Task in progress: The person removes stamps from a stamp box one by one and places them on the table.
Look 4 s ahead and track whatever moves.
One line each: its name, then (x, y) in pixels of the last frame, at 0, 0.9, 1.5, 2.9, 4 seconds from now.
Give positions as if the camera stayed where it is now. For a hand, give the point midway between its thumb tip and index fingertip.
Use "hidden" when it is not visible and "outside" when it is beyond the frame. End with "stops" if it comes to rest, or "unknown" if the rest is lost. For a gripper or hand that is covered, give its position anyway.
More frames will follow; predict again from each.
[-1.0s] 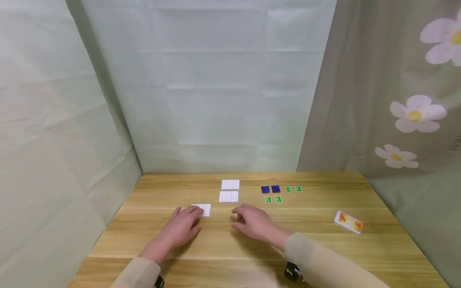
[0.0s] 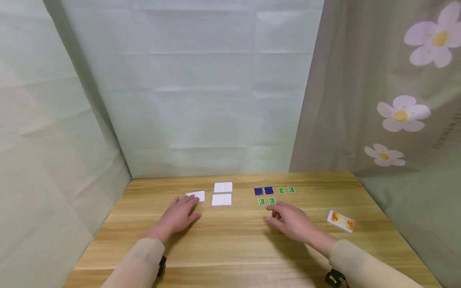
left hand: (191, 208) (195, 200) (194, 197) (250, 207) (285, 221)
right hand: (259, 215) (294, 212) (319, 214) (337, 223) (341, 224)

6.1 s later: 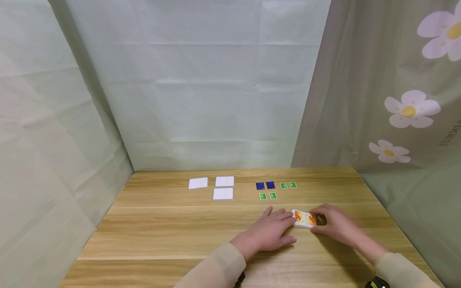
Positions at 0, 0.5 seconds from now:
white stamp box base: (304, 219) (292, 220)
clear plastic lid: (304, 218) (292, 219)
yellow and red stamp: (310, 219) (298, 220)
yellow and red stamp: (300, 217) (288, 217)
left hand: (289, 231) (279, 232)
right hand: (302, 223) (290, 223)

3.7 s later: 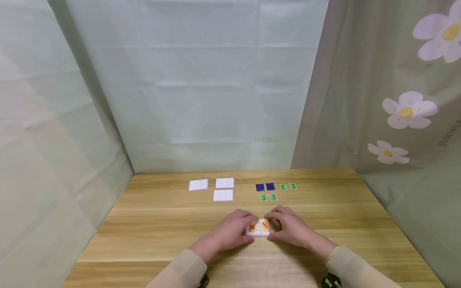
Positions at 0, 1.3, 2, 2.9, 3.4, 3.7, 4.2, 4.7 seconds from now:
clear plastic lid: (258, 227) (258, 227) (259, 227) (259, 227) (259, 226) (261, 226) (250, 218) (233, 213)
left hand: (249, 230) (250, 229) (250, 229) (250, 231) (252, 231) (253, 232) (241, 221) (224, 215)

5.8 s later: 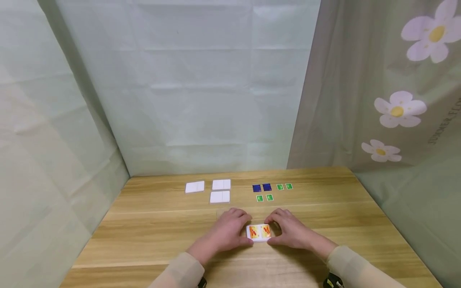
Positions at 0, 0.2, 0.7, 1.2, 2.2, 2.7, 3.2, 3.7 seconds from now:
yellow and red stamp: (266, 231) (265, 231) (266, 230) (265, 230) (266, 228) (264, 228) (271, 217) (283, 205)
right hand: (258, 235) (258, 235) (259, 231) (260, 232) (261, 229) (260, 226) (267, 214) (278, 203)

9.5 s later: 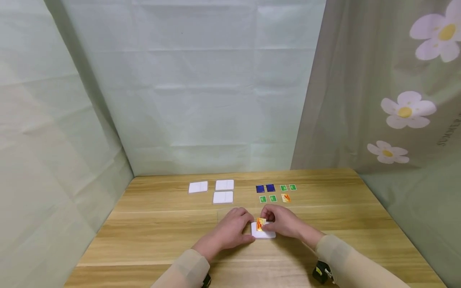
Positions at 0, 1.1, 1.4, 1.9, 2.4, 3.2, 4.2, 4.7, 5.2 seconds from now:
yellow and red stamp: (261, 225) (263, 219) (268, 215) (283, 206) (297, 197) stops
right hand: (255, 225) (259, 217) (263, 212) (277, 203) (291, 194) stops

